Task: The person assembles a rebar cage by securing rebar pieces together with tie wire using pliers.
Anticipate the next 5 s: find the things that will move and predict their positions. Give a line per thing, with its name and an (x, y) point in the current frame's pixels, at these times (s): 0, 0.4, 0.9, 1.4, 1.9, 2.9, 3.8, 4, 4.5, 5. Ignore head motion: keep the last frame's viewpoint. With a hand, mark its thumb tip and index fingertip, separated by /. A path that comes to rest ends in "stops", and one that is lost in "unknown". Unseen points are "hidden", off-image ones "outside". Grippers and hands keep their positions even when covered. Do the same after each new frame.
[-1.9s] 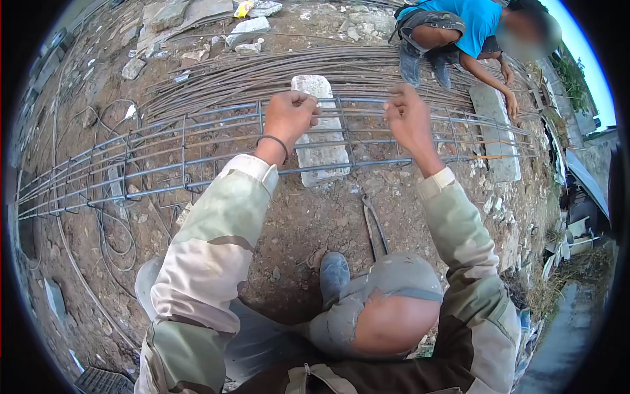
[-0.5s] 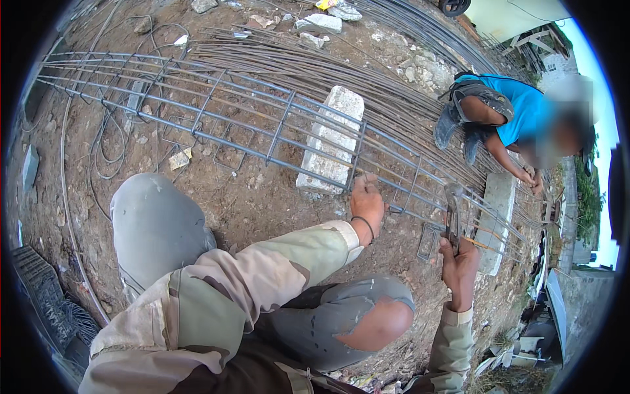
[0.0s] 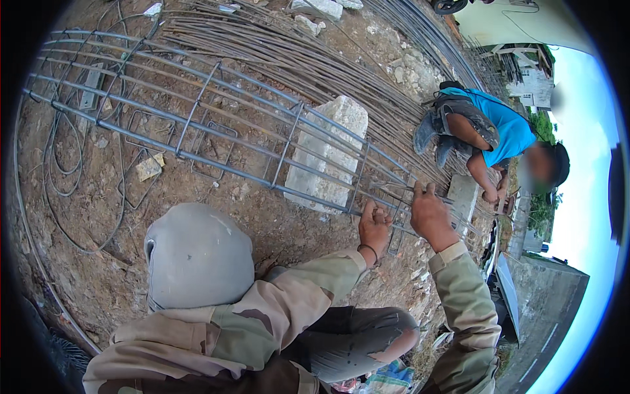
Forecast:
metal pincer pliers: (398, 193) (387, 189) (385, 181) (390, 199) (401, 194) (398, 168) (410, 201) (410, 194) (395, 205) (388, 196)
left hand: (380, 206)/(384, 207) (384, 208)/(387, 211) (383, 210)/(388, 211) (392, 192)/(393, 193) (385, 176)/(390, 183) (382, 168)/(396, 172) (406, 179)/(410, 189) (402, 183)/(409, 190) (478, 259)/(481, 211) (459, 240)/(462, 217)
right hand: (420, 207)/(422, 186) (415, 204)/(418, 194) (416, 184)/(423, 185) (393, 215)/(409, 221) (406, 226)/(415, 220) (431, 192)/(433, 167) (426, 210)/(435, 206) (418, 221)/(429, 212) (414, 224)/(422, 230) (416, 219)/(427, 218)

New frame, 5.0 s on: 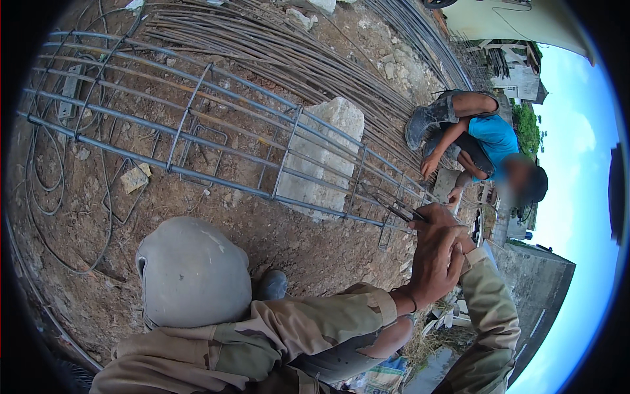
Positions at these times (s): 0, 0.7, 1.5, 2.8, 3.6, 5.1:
metal pincer pliers: (396, 208) (414, 222) (397, 253) (369, 249) (378, 236) (367, 243)
left hand: (461, 248)/(465, 227) (386, 218)/(381, 216) (381, 256)/(386, 236) (324, 257)/(319, 257) (321, 242)/(318, 245) (323, 243)/(321, 247)
right hand: (418, 223)/(427, 222) (420, 239)/(419, 247) (379, 280)/(382, 276) (358, 268)/(362, 270) (363, 257)/(366, 257) (357, 264)/(359, 267)

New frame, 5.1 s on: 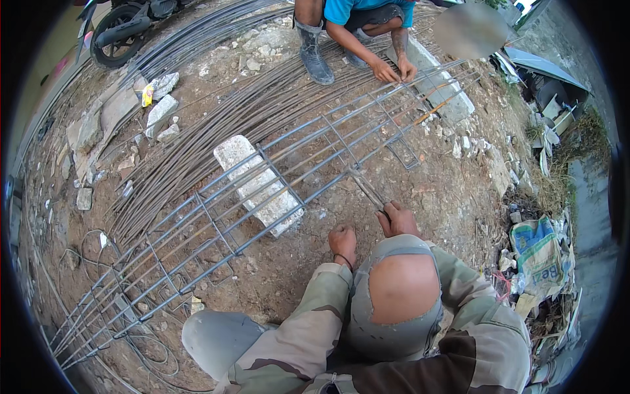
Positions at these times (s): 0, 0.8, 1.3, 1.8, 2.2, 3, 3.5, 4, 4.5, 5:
metal pincer pliers: (369, 192) (361, 192) (343, 192) (356, 183) (367, 226) stops
thin tie wire: hidden hidden hidden (332, 254) (344, 178) (293, 155) (277, 169) (311, 179) (312, 170) (318, 158)
left hand: (348, 226)/(352, 229) (325, 233)/(328, 232) (329, 255)/(332, 254) (331, 254)/(330, 247) (342, 181)/(348, 174) (286, 152)/(281, 142) (277, 171)/(276, 156) (311, 183)/(309, 174) (287, 182)/(285, 180) (309, 153)/(306, 154)
right hand: (379, 216)/(386, 215) (370, 209)/(372, 220) (367, 213)/(369, 210) (369, 209)/(372, 208) (383, 235)/(383, 228) (293, 160)/(292, 163) (286, 174)/(284, 178) (320, 174)/(317, 175) (324, 147)/(325, 149) (327, 157)/(328, 159)

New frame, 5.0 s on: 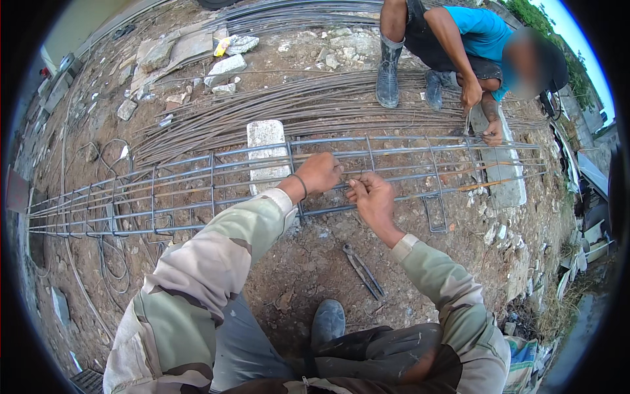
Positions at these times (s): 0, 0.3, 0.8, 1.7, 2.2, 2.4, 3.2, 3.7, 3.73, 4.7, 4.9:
thin tie wire: (345, 178) (351, 172) (363, 166) (379, 178) (375, 172) (376, 171) (375, 173) (373, 170) stops
left hand: (339, 169)/(337, 169) (348, 171)/(351, 169) (361, 156)/(364, 152) (370, 180)/(365, 170) (369, 175)/(366, 164) (372, 170)/(370, 165) (371, 171)/(371, 170) (370, 174)/(371, 171) stops
right hand: (354, 181)/(353, 184) (355, 178)/(354, 179) (368, 178)/(366, 175) (384, 176)/(382, 170) (380, 172)/(381, 169) (386, 178)/(384, 176) (387, 179)/(382, 175) (381, 175)/(381, 162) (380, 175)/(381, 163) (373, 167)/(371, 166) (373, 166)/(374, 158)

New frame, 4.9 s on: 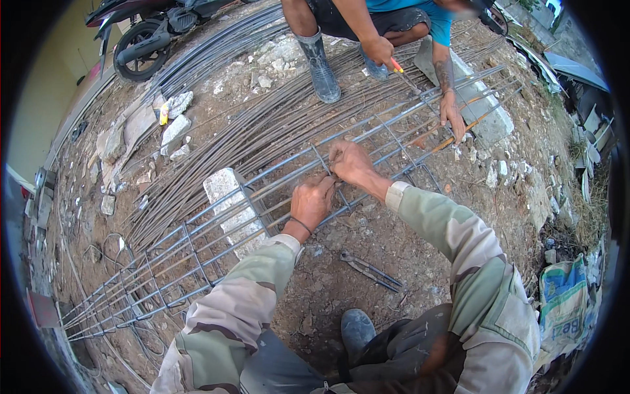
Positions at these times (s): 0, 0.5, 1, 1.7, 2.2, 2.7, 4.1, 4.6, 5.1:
metal pincer pliers: (371, 272) (371, 272) (371, 272) (371, 272) (371, 272) (371, 272) (370, 262) (371, 243) (363, 151)
left hand: (334, 184)/(334, 178) (336, 185)/(324, 173) (336, 188)/(328, 177) (330, 172)/(329, 171) (326, 167)/(326, 165) (329, 162)/(338, 156) (362, 336)/(364, 325) (378, 330)/(374, 325) (379, 305)/(375, 300)
right hand: (336, 168)/(334, 160) (340, 171)/(335, 153) (343, 170)/(337, 153) (346, 166)/(344, 165) (341, 177)/(342, 176) (339, 186)/(335, 180) (382, 274)/(384, 256) (394, 246)/(399, 239) (384, 136)/(387, 120)

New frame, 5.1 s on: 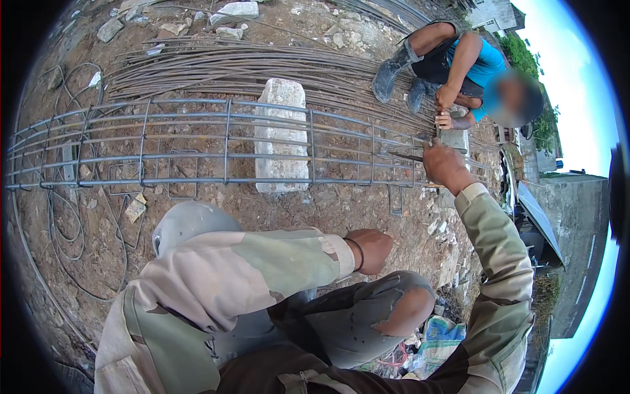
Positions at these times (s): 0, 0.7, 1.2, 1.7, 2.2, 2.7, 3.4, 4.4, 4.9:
left hand: (379, 263)/(371, 259) (375, 260)/(373, 254) (377, 262)/(374, 254) (379, 261)/(370, 252) (377, 254)/(373, 245) (375, 253)/(374, 247) (367, 252)/(369, 246) (361, 249)/(365, 243) (367, 252)/(371, 246)
right hand: (427, 159)/(431, 151) (418, 161)/(425, 159) (410, 185)/(422, 195) (421, 185)/(425, 172) (417, 165)/(435, 177) (431, 163)/(437, 156) (433, 156)/(424, 138) (411, 172)/(425, 183) (423, 170)/(430, 179)

